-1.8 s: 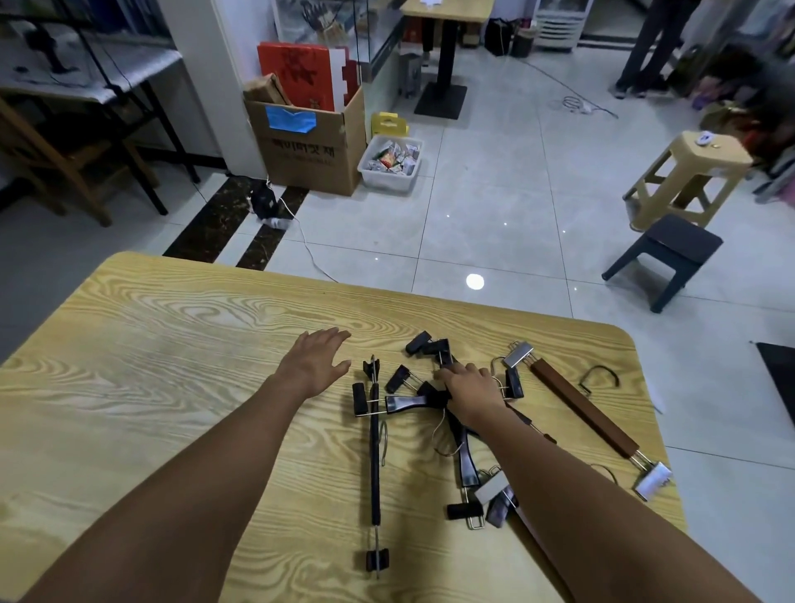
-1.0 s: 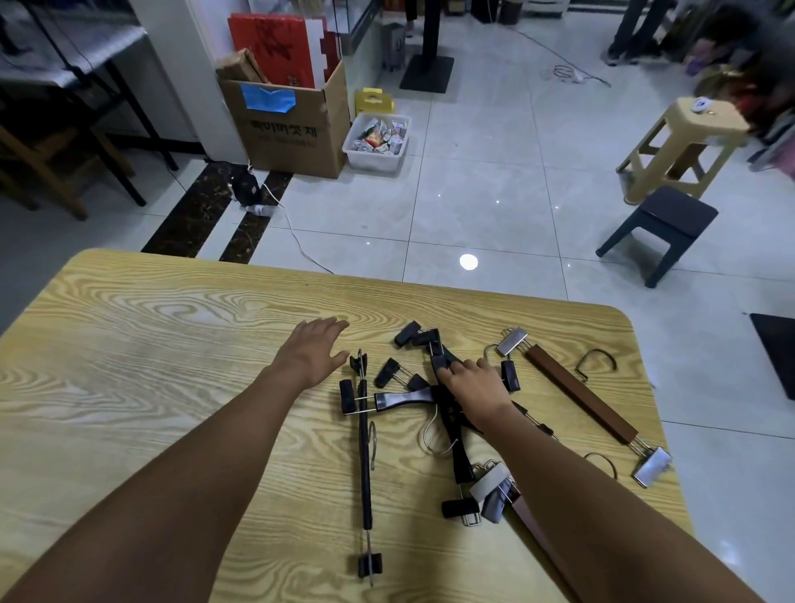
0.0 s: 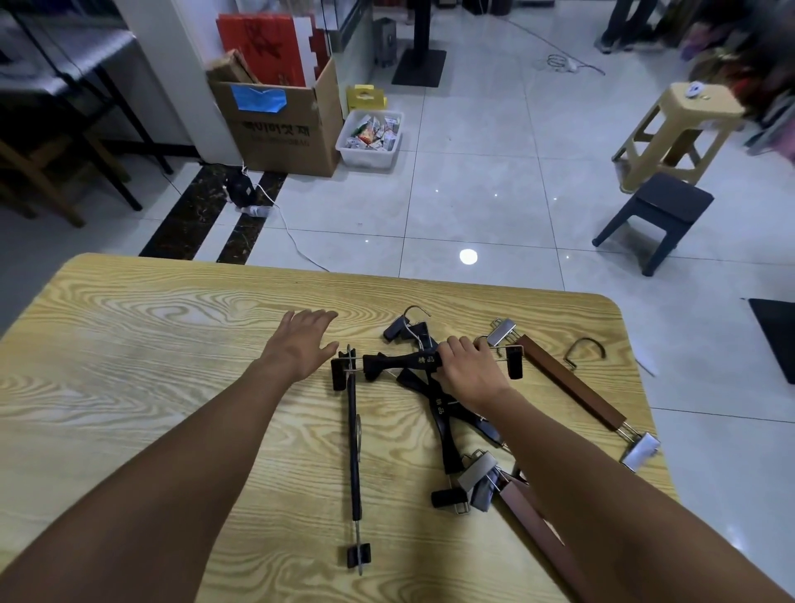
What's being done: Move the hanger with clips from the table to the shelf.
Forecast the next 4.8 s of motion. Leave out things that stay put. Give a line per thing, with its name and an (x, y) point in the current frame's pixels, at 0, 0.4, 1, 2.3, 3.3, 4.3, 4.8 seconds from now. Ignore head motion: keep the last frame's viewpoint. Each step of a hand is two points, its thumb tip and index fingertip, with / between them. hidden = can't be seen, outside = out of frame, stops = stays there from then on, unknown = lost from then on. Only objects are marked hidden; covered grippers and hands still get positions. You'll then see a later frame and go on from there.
black clip hanger: (426, 361) (449, 317) (472, 321) (411, 291) outside hidden hidden
black clip hanger: (354, 455) (354, 455) (380, 457) (303, 434) hidden hidden hidden
left hand: (337, 339)/(335, 308) (340, 332)/(336, 297) (374, 421)/(378, 381) (303, 437)/(302, 422) unknown
right hand: (443, 383)/(455, 366) (459, 325)/(472, 312) (483, 330)/(498, 321) (422, 300)/(437, 291) outside unknown

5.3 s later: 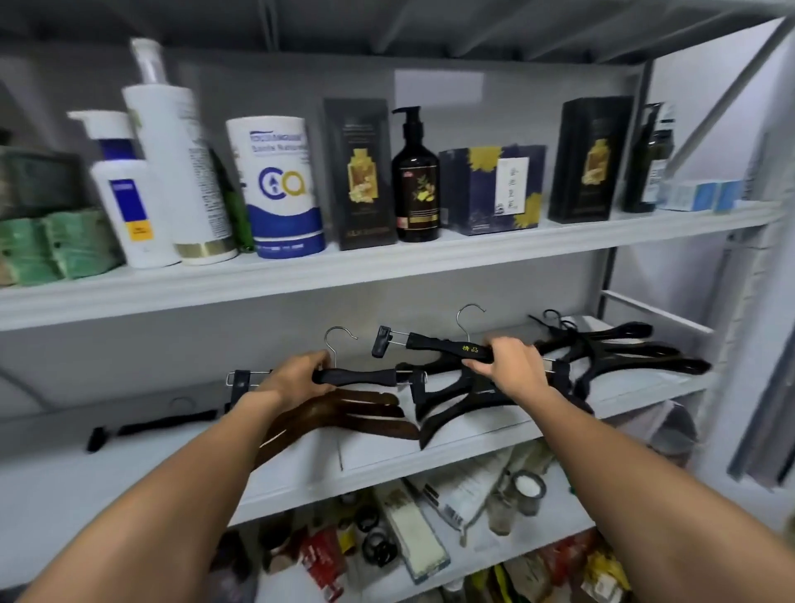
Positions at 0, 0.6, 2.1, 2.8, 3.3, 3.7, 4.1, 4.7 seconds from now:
black clip hanger: (468, 351) (337, 359) (151, 427) (145, 433) (140, 440) (133, 438) (132, 436) (140, 437)
black clip hanger: (329, 375) (181, 412) (33, 464) (39, 459) (28, 456) (77, 451) (113, 456) (120, 455)
left hand: (333, 385)/(329, 370) (195, 423)/(182, 409) (40, 475)/(42, 461) (44, 470)/(45, 458) (36, 467)/(36, 458) (92, 465)/(82, 454) (124, 465)/(127, 450) (118, 451)/(110, 427)
right hand: (464, 356)/(488, 355) (337, 367)/(361, 363) (157, 433)/(180, 422) (151, 435)/(167, 423) (148, 444)/(165, 432) (182, 415)/(190, 408) (190, 422)/(206, 407) (174, 454)/(189, 416)

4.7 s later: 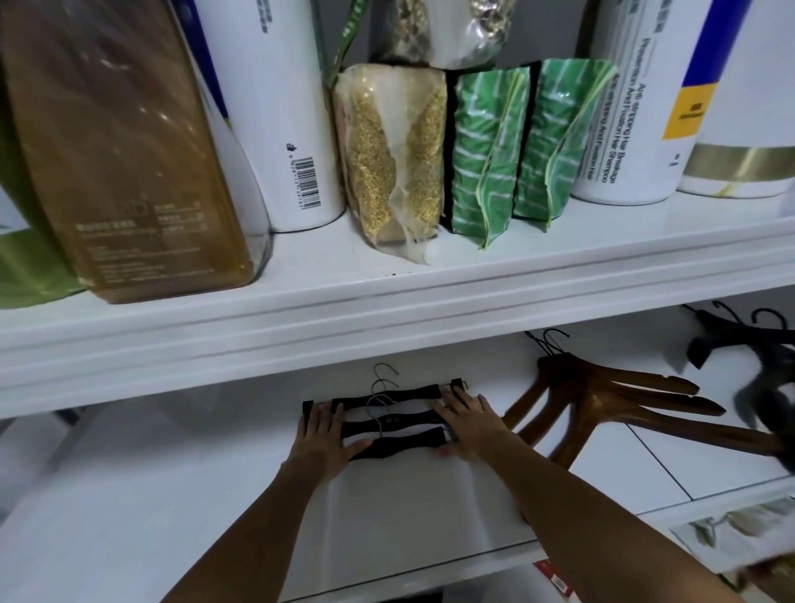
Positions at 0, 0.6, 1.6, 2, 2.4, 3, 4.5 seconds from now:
left hand: (367, 436)/(337, 399) (408, 400)/(391, 357) outside outside unknown
right hand: (434, 445)/(431, 392) (469, 408)/(472, 362) outside unknown

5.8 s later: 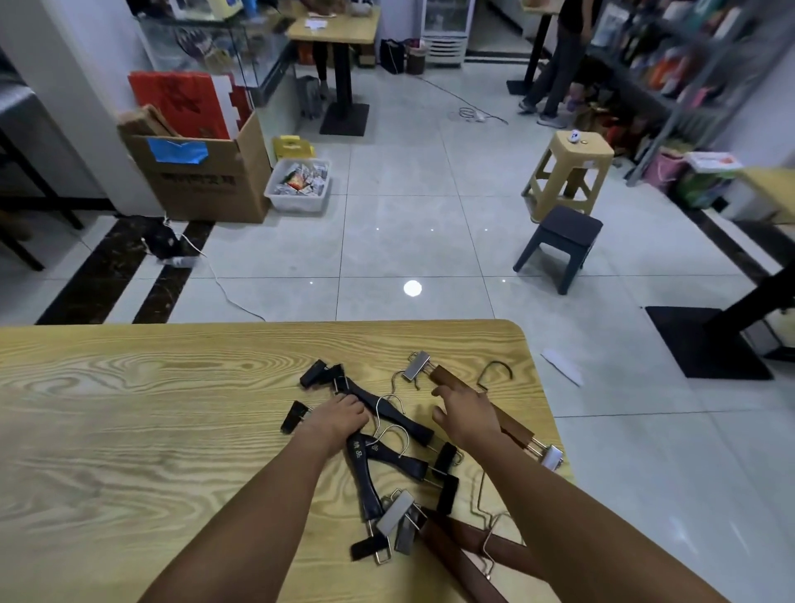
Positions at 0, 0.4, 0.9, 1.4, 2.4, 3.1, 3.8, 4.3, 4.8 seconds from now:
black clip hanger: (356, 450) (338, 446) (252, 424) (213, 425) (142, 370) outside hidden hidden hidden
black clip hanger: (379, 451) (379, 451) (379, 451) (367, 446) (368, 372) (318, 196) outside outside hidden
left hand: (343, 426)/(365, 409) (329, 411)/(345, 410) (247, 416)/(248, 409) (210, 429)/(204, 421) (153, 365)/(156, 350) outside outside unknown
right hand: (436, 406)/(435, 388) (433, 407)/(431, 391) (409, 412)/(408, 393) (399, 462)/(390, 436) (377, 382)/(387, 365) (320, 213)/(346, 211) outside outside unknown

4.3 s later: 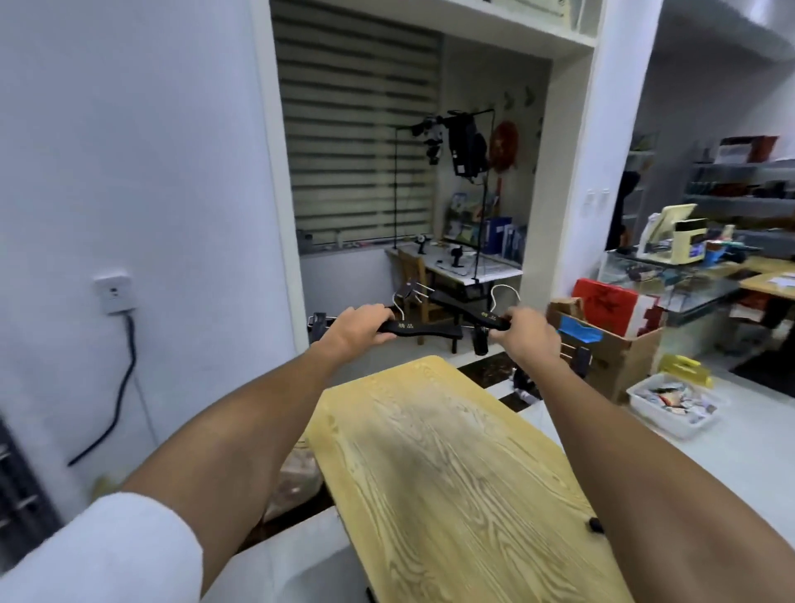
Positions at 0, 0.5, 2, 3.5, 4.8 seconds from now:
black clip hanger: (397, 327) (219, 378) hidden hidden hidden
black clip hanger: (491, 321) (354, 333) hidden hidden hidden
left hand: (395, 330)/(390, 317) (212, 382)/(206, 369) unknown
right hand: (492, 329)/(500, 326) (361, 345)/(367, 341) unknown

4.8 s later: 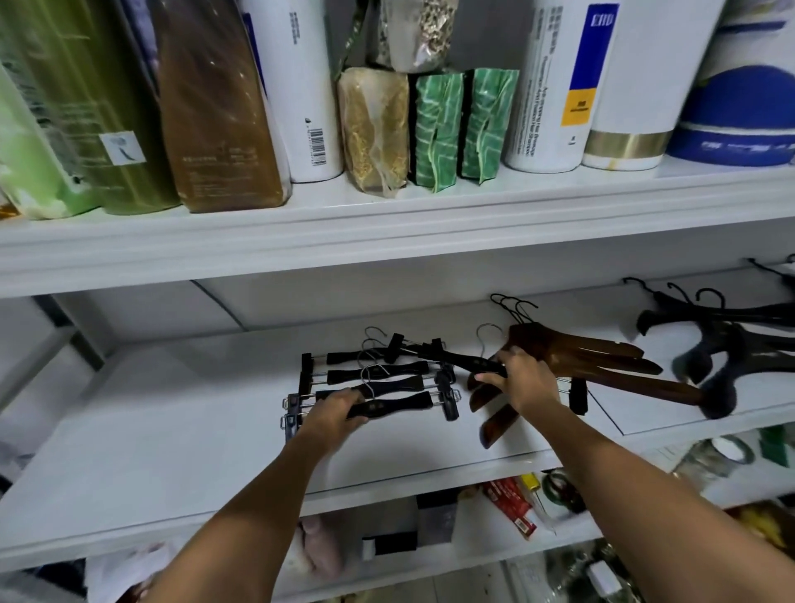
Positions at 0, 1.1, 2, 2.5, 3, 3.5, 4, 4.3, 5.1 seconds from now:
black clip hanger: (370, 408) (367, 417) (367, 417) (373, 405) (372, 390) (372, 389) (356, 395) (356, 395) hidden
black clip hanger: (482, 366) (411, 407) (380, 446) (379, 435) (379, 416) (379, 414) (388, 417) hidden hidden
left hand: (368, 415)/(363, 400) (273, 406)/(270, 395) (357, 455)/(340, 402) (355, 437)/(341, 390) (358, 419)/(342, 378) (359, 410)/(349, 368) (438, 370)/(438, 337) (587, 345)/(581, 309) outside
right hand: (476, 371)/(495, 363) (414, 414)/(428, 394) (383, 453)/(392, 400) (387, 432)/(403, 382) (378, 411)/(401, 368) (384, 412)/(398, 360) (474, 369)/(485, 333) (619, 352)/(633, 316) outside

